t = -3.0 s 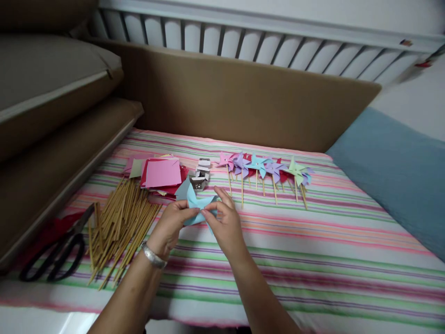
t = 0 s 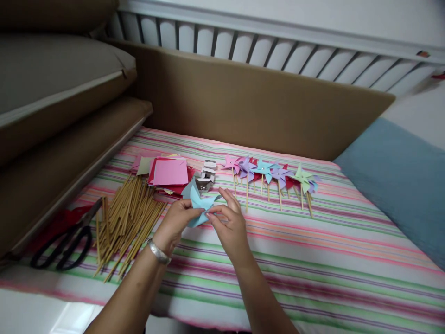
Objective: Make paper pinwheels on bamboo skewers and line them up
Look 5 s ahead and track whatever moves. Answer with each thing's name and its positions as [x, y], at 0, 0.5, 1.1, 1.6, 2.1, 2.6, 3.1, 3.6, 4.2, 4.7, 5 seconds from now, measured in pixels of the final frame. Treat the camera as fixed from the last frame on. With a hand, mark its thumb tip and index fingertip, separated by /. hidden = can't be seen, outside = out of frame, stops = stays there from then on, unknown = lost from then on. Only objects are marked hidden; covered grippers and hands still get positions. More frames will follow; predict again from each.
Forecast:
light blue paper pinwheel: [202, 204] [203, 206] [177, 190] [130, 177] [127, 176] [126, 177] [145, 180] [153, 182] [159, 182] [160, 183] [163, 183]
left hand: [209, 209]/[207, 208] [208, 211]/[207, 210] [182, 192]/[180, 189] [132, 179]/[128, 177] [129, 178]/[126, 176] [128, 179]/[124, 177] [148, 182]/[144, 179] [156, 185]/[150, 183] [160, 185]/[157, 181] [160, 184]/[157, 181] [165, 185]/[163, 181]
right hand: [210, 212]/[207, 213] [210, 213]/[209, 216] [224, 204]/[223, 202] [204, 214]/[205, 204] [198, 183]/[203, 182] [201, 183]/[204, 184] [225, 224]/[223, 228] [203, 231]/[199, 230] [204, 224]/[198, 225] [201, 231]/[197, 227] [203, 227]/[199, 224]

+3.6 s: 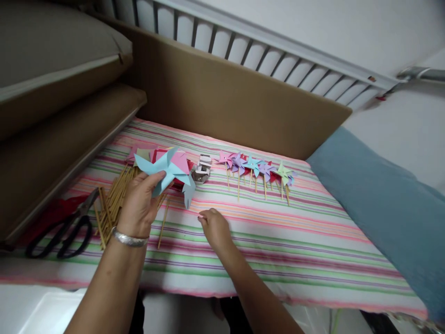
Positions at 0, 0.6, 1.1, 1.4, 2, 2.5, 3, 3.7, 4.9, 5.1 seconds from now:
light blue paper pinwheel: [165, 170] [170, 170] [171, 171] [174, 171] [203, 181] [212, 188] [214, 190] [215, 190] [216, 194] [217, 193]
small metal pin: [199, 218] hidden hidden hidden [224, 194] [217, 195] stops
left hand: [169, 172]/[163, 170] [171, 173]/[168, 169] [173, 172]/[168, 169] [177, 173]/[173, 170] [208, 182]/[204, 179] [219, 191]/[217, 186] [220, 191]/[219, 186] [220, 192]/[221, 187] [222, 196]/[221, 193] [224, 196]/[222, 191]
right hand: [202, 218]/[198, 217] [202, 212]/[196, 213] [199, 218]/[195, 215] [201, 215]/[197, 212] [227, 196]/[222, 195] [222, 195]/[219, 194] [221, 194]/[217, 194] [221, 194]/[219, 195] [221, 196]/[223, 199] [221, 195]/[225, 194]

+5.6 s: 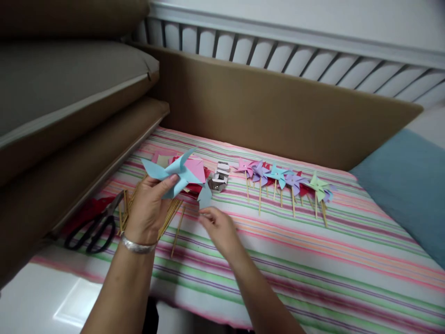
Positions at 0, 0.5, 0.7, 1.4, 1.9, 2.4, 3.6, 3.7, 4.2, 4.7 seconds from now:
light blue paper pinwheel: [174, 173] [173, 181] [260, 213] [333, 205] [321, 205] [321, 205] [315, 203] [319, 204] [321, 204] [321, 201]
bamboo skewer: [178, 230] [204, 237] [240, 223] [249, 205] [248, 206] [247, 205] stops
left hand: [181, 176]/[179, 169] [181, 183]/[179, 180] [219, 210]/[217, 206] [243, 214]/[247, 213] [238, 211]/[244, 212] [239, 210]/[242, 212] [234, 211]/[235, 211] stops
right hand: [202, 215]/[199, 213] [201, 222]/[202, 225] [236, 211]/[234, 208] [247, 209]/[246, 213] [242, 209]/[240, 211] [242, 209]/[240, 211] stops

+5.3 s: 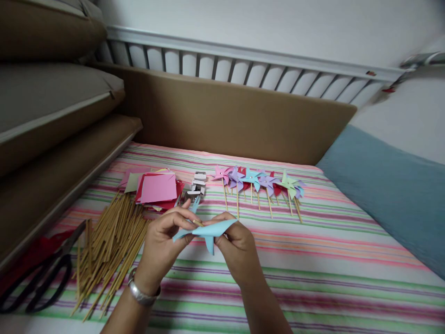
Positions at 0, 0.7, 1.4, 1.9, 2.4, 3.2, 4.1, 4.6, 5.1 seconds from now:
light blue paper pinwheel: [207, 231] [193, 217] [233, 179] [223, 172] [219, 175] stops
light blue paper square: [195, 205] [195, 205] [195, 205] [195, 205] [195, 205] [192, 232] [178, 216] [177, 216] [170, 213]
bamboo skewer: [199, 224] [207, 228] [231, 201] [224, 189] [222, 190] [221, 195] stops
small metal pin: hidden hidden [233, 179] [223, 172] [219, 175] stops
left hand: [200, 231]/[197, 233] [182, 216]/[175, 215] [173, 201]/[163, 186] [155, 199]/[149, 186] [152, 198]/[148, 187] [133, 199]/[129, 190] [183, 209]/[191, 203] [183, 210]/[189, 203] [183, 212]/[182, 207]
right hand: [211, 229]/[200, 223] [208, 230]/[202, 224] [232, 208]/[230, 209] [223, 193]/[226, 194] [222, 196]/[227, 195] [210, 221]/[217, 210] [209, 229]/[198, 236] [208, 227]/[197, 233] [200, 229]/[193, 227]

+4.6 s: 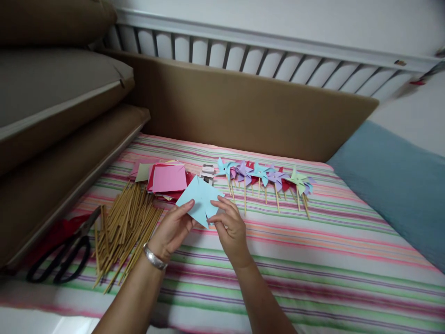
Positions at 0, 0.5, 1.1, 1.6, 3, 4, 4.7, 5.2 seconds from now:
light blue paper square: [200, 201] [192, 199] [190, 198] [193, 200] [210, 217] [186, 204] [204, 209] [203, 212]
left hand: [194, 200]/[200, 193] [194, 201]/[193, 197] [191, 199]/[191, 194] [193, 200]/[193, 193] [212, 217]/[210, 207] [188, 201]/[186, 198] [206, 213]/[205, 210] [208, 215]/[208, 213]
right hand: [218, 217]/[208, 222] [210, 218]/[203, 216] [206, 221]/[196, 218] [203, 222]/[194, 222] [216, 216]/[221, 194] [208, 224]/[199, 217] [208, 217]/[207, 219] [209, 217]/[208, 218]

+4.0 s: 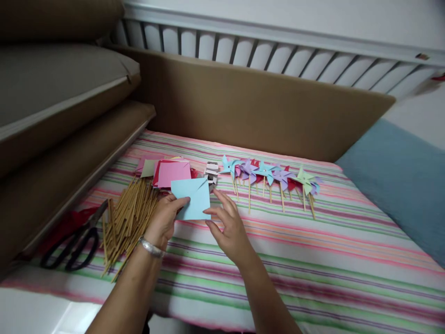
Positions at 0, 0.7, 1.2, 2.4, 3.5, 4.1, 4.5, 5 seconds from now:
light blue paper square: [191, 199] [209, 206] [208, 208] [228, 214] [195, 202] [209, 209] [209, 210] [218, 224]
left hand: [194, 197]/[192, 194] [211, 209]/[210, 206] [213, 212]/[213, 210] [221, 212]/[220, 209] [197, 199]/[194, 197] [214, 210]/[213, 209] [214, 211]/[213, 212] [218, 227]/[218, 228]
right hand: [213, 220]/[204, 213] [213, 214]/[212, 215] [214, 213]/[212, 215] [229, 211]/[231, 195] [211, 218]/[204, 215] [213, 213]/[213, 214] [214, 213]/[213, 214] [222, 224]/[216, 201]

